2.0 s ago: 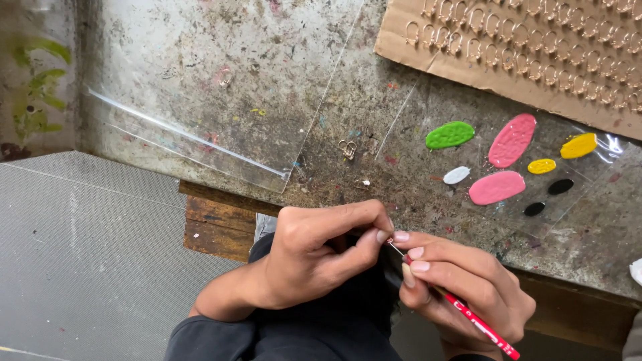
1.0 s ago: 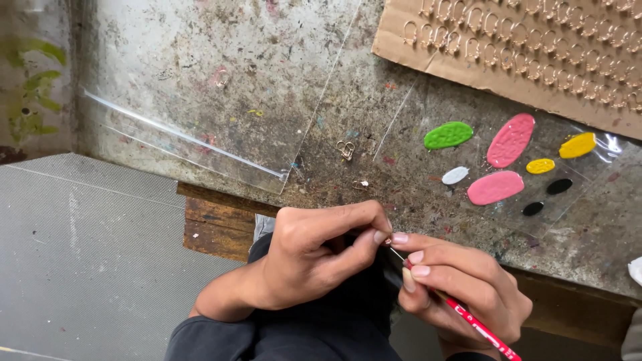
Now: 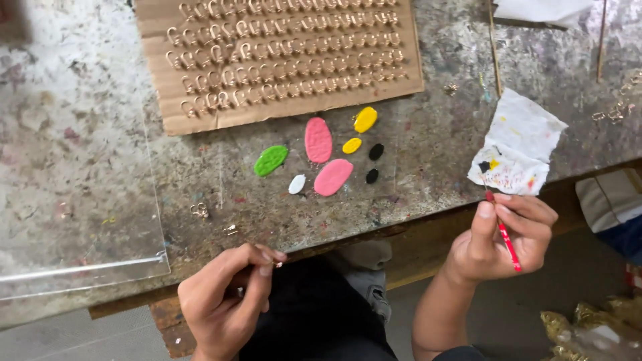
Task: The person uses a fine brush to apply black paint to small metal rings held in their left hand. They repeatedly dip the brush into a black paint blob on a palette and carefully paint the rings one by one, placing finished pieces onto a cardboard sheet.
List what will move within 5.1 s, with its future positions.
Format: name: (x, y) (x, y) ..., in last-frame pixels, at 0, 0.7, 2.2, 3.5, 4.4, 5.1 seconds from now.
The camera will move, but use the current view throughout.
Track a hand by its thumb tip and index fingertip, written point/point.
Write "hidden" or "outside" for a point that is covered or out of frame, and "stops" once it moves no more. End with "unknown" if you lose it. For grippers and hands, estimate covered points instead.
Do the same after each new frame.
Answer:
fine red-handled brush: (502, 227) (484, 230) (419, 207) (318, 277) stops
small gold metal ring: (278, 265) (274, 270) (265, 255) (261, 258) stops
left hand: (262, 258)/(267, 267) (266, 266)/(262, 269) (252, 256)/(249, 250) (249, 261)/(247, 251) stops
right hand: (491, 203)/(499, 216) (472, 201)/(486, 210) (380, 200)/(389, 192) (283, 274)/(292, 266) stops

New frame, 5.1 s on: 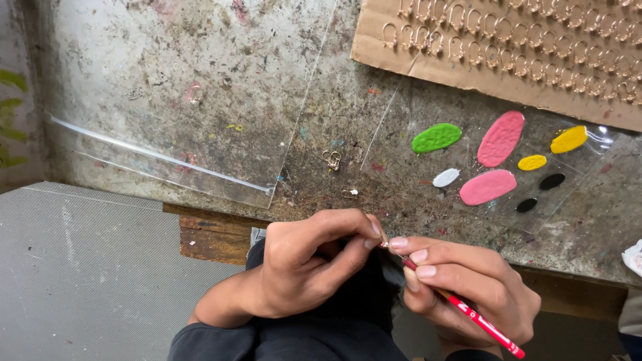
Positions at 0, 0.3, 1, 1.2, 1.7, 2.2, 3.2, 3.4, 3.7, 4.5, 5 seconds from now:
fine red-handled brush: (457, 303) (456, 302) (455, 303) (455, 303) (455, 302) (455, 303) (458, 303) (457, 303) (456, 303) (458, 304) (487, 309)
small gold metal ring: (384, 245) (384, 245) (385, 245) (384, 244) (385, 245) (385, 245) (383, 248) (383, 248) (383, 248) (384, 248) (379, 258)
left hand: (367, 239)/(371, 232) (368, 241)/(372, 232) (367, 242)/(371, 233) (367, 241)/(371, 232) (368, 241)/(372, 232) (368, 240)/(372, 231) (366, 243)/(371, 235) (367, 244)/(371, 237) (366, 246)/(372, 236) (366, 246)/(372, 237) (364, 252)/(373, 246)
right hand: (405, 278)/(423, 275) (407, 277)/(424, 275) (405, 281)/(423, 276) (405, 279)/(423, 275) (405, 282)/(423, 275) (404, 282)/(424, 276) (407, 280)/(424, 275) (406, 279)/(423, 275) (405, 281)/(421, 276) (407, 280)/(427, 274) (449, 276)/(477, 278)

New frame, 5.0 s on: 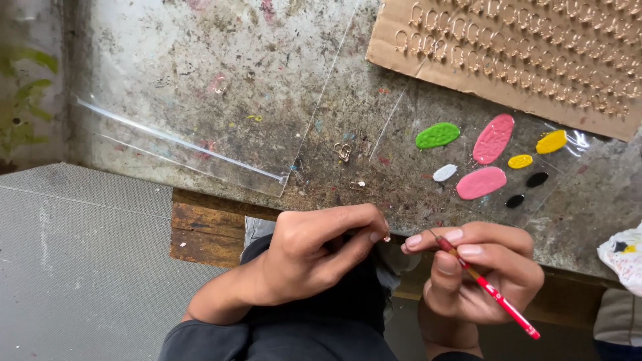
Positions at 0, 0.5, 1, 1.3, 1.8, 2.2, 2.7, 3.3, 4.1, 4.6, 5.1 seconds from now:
fine red-handled brush: (485, 284) (492, 299) (633, 354) (604, 327) (602, 301) (515, 261) (586, 290) (610, 317) (610, 325) (604, 321) (607, 319)
small gold metal ring: (386, 239) (387, 244) (406, 318) (435, 144) outside outside outside outside stops
small gold metal ring: (343, 155) (343, 155) (343, 155) (343, 155) (343, 155) (343, 155) (343, 155) (343, 155) (348, 167) (352, 176) (363, 220)
left hand: (372, 234)/(380, 229) (378, 241)/(382, 238) (408, 317)/(407, 322) (491, 20)/(526, 19) outside outside outside (332, 126)/(377, 111) (352, 164)/(355, 153) (364, 196)/(335, 210) (383, 269)/(386, 262)
right hand: (450, 254)/(475, 257) (455, 265)/(476, 262) (617, 321)/(629, 316) (589, 285)/(603, 292) (596, 277)/(610, 284) (520, 259)/(498, 241) (582, 273)/(585, 277) (605, 291)/(593, 283) (607, 289)/(609, 288) (602, 287)/(603, 286) (594, 275)/(614, 288)

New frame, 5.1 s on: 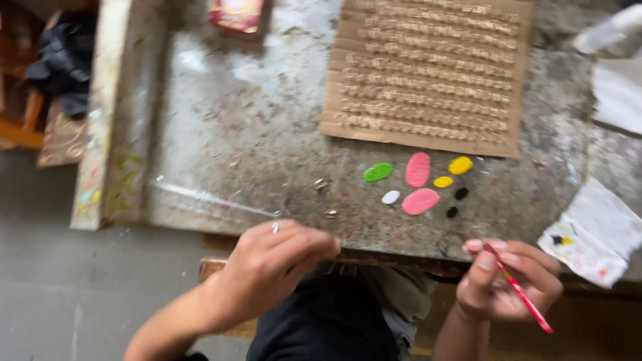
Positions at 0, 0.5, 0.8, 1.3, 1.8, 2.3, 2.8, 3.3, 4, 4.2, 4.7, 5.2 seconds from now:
fine red-handled brush: (515, 285) (583, 303) (580, 300) (575, 308) (527, 286) (473, 231) (450, 223) (446, 220) (445, 221) (444, 220) (465, 233) (405, 269)
small gold metal ring: (329, 236) (347, 264) (342, 259) (349, 261) (346, 263) (350, 260) (350, 258) (349, 257) (351, 254) (351, 253) (351, 251) (349, 245)
left hand: (327, 252)/(331, 249) (350, 259)/(351, 259) (349, 256)/(348, 252) (354, 258)/(351, 257) (346, 257)/(346, 258) (348, 255)/(349, 255) (347, 253)/(348, 249) (345, 252)/(346, 249) (345, 248)/(345, 245) (343, 246)/(346, 243) (345, 245)/(345, 243) (337, 239)/(338, 237)
right hand: (495, 252)/(515, 260) (577, 271)/(582, 284) (578, 271)/(578, 285) (585, 282)/(571, 306) (510, 257)/(519, 260) (450, 210)/(460, 217) (430, 206)/(440, 215) (427, 204)/(436, 212) (424, 204)/(435, 214) (423, 204)/(435, 215) (447, 212)/(462, 222) (370, 251)/(380, 253)

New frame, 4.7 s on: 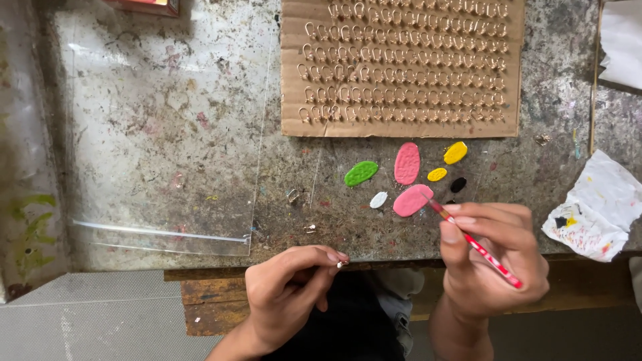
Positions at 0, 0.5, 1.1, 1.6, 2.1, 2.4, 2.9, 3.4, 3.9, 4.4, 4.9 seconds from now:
fine red-handled brush: (471, 241) (407, 296) (396, 292) stops
right hand: (448, 218)/(466, 225) (363, 275)/(375, 277) (353, 273)/(362, 277) (353, 274)/(361, 275) (351, 274)/(363, 276) (352, 275)/(363, 276) (351, 273)/(362, 276) (353, 273)/(363, 274) (353, 273)/(364, 276) stops

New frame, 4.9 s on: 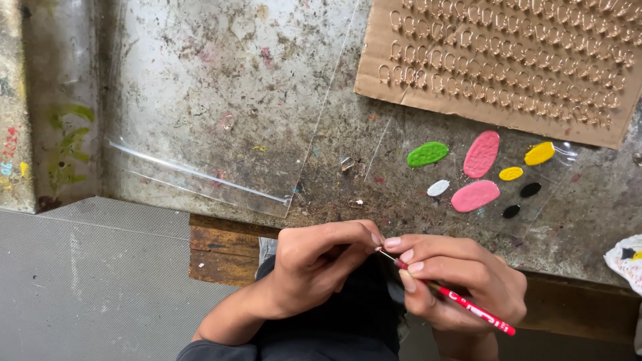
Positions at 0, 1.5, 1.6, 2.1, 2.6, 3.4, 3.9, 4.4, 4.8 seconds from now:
fine red-handled brush: (448, 293) (450, 291) (449, 292) (452, 297) (446, 288) (419, 302) (551, 341) outside outside
small gold metal ring: (378, 248) (378, 249) (378, 249) (378, 250) (377, 257) (378, 286) (386, 279) (375, 262) (377, 260)
left hand: (368, 246)/(370, 244) (367, 248)/(371, 246) (366, 247)/(369, 247) (366, 249)/(370, 247) (363, 255)/(366, 255) (373, 283)/(367, 266) (378, 274)/(377, 273) (368, 258)/(366, 254) (367, 254)/(368, 257)
right hand: (403, 263)/(413, 270) (404, 262)/(416, 267) (405, 264)/(415, 268) (408, 266)/(414, 275) (403, 263)/(405, 256) (385, 269)/(380, 275) (565, 332)/(540, 302) outside outside

